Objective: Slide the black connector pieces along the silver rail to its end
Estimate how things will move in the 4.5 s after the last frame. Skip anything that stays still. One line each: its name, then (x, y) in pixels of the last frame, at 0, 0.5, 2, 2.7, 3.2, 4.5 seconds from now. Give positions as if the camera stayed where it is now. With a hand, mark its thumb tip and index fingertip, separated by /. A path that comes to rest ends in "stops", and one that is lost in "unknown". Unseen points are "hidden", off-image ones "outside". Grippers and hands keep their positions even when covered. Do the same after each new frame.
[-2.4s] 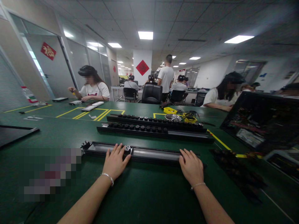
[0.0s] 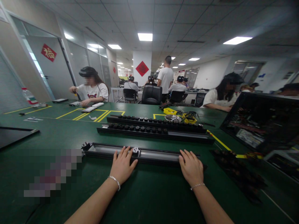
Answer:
black connector piece: (135, 151) (138, 152) (142, 152) (147, 153) (147, 153) (152, 153)
left hand: (136, 159)/(133, 150) (138, 160)/(136, 150) (143, 162)/(141, 150) (146, 164)/(145, 151) (144, 164)/(145, 151) (142, 165)/(145, 153)
right hand: (181, 156)/(181, 151) (180, 156)/(181, 151) (181, 156)/(181, 151) (179, 156)/(180, 151) (153, 155)/(155, 149) (152, 154)/(153, 149)

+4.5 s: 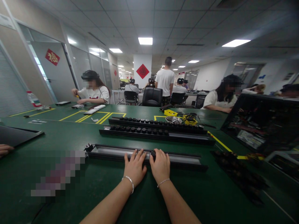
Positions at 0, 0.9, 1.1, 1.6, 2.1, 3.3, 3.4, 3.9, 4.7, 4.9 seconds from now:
black connector piece: (153, 154) (158, 154) (158, 154) (162, 155) (164, 155) (169, 155) (169, 155) (171, 155) (173, 155) (174, 156)
right hand: (153, 155)/(154, 150) (157, 155)/(159, 150) (157, 155)/(159, 151) (160, 156)/(162, 151) (163, 156)/(166, 153) (168, 157)/(170, 150) (168, 157)/(170, 150) (169, 157)/(171, 151) (171, 157)/(175, 150) (173, 157)/(176, 150)

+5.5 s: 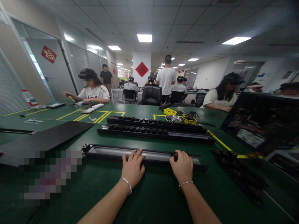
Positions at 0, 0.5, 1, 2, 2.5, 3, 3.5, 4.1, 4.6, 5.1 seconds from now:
black connector piece: (176, 156) (177, 156) (179, 156) (183, 157) (186, 157) (188, 157) (189, 157) (191, 157) (192, 157) (193, 158)
right hand: (174, 157)/(175, 152) (174, 157)/(176, 151) (177, 158)/(178, 152) (181, 158)/(182, 152) (183, 158)/(185, 152) (185, 158)/(187, 152) (187, 158)/(189, 152) (188, 158)/(191, 153) (188, 158)/(193, 152) (190, 157)/(195, 153)

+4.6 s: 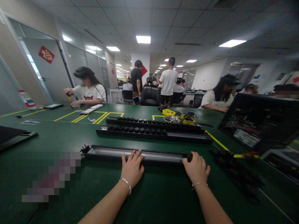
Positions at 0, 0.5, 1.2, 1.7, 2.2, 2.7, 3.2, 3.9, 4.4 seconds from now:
black connector piece: (190, 157) (192, 158) (193, 158) (195, 158) (197, 159) (198, 159) (200, 158) (204, 159) (207, 159)
right hand: (187, 158)/(192, 152) (188, 157)/(193, 153) (190, 158)/(195, 153) (192, 158)/(196, 153) (194, 158)/(197, 154) (195, 158)/(199, 154) (197, 158)/(201, 154) (199, 159)/(203, 154) (203, 159)/(207, 155)

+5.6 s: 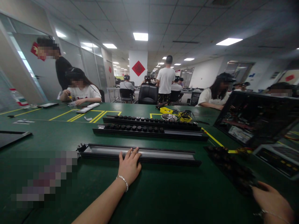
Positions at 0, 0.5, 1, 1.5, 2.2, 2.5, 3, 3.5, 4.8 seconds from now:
black connector piece: (82, 149) (82, 149) hidden hidden (93, 147) (97, 148) (97, 148) (98, 148) (108, 149)
left hand: (138, 163)/(142, 155) (139, 163)/(142, 153) (102, 142)/(93, 137) unknown
right hand: (251, 186)/(257, 182) (194, 160)/(194, 150) (176, 157)/(175, 150) (175, 157)/(175, 150) unknown

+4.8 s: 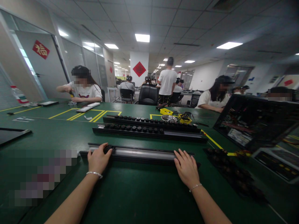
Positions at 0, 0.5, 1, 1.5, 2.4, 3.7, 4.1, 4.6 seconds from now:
black connector piece: (108, 149) (112, 149) (117, 150) (120, 150) (128, 151) (133, 151) (135, 152) (139, 152)
left hand: (111, 148)/(107, 144) (115, 149)/(112, 145) (120, 150)/(117, 145) (122, 151)/(119, 145) (130, 152)/(127, 147) (134, 157)/(132, 149) (136, 158)/(133, 149) (140, 158)/(137, 149)

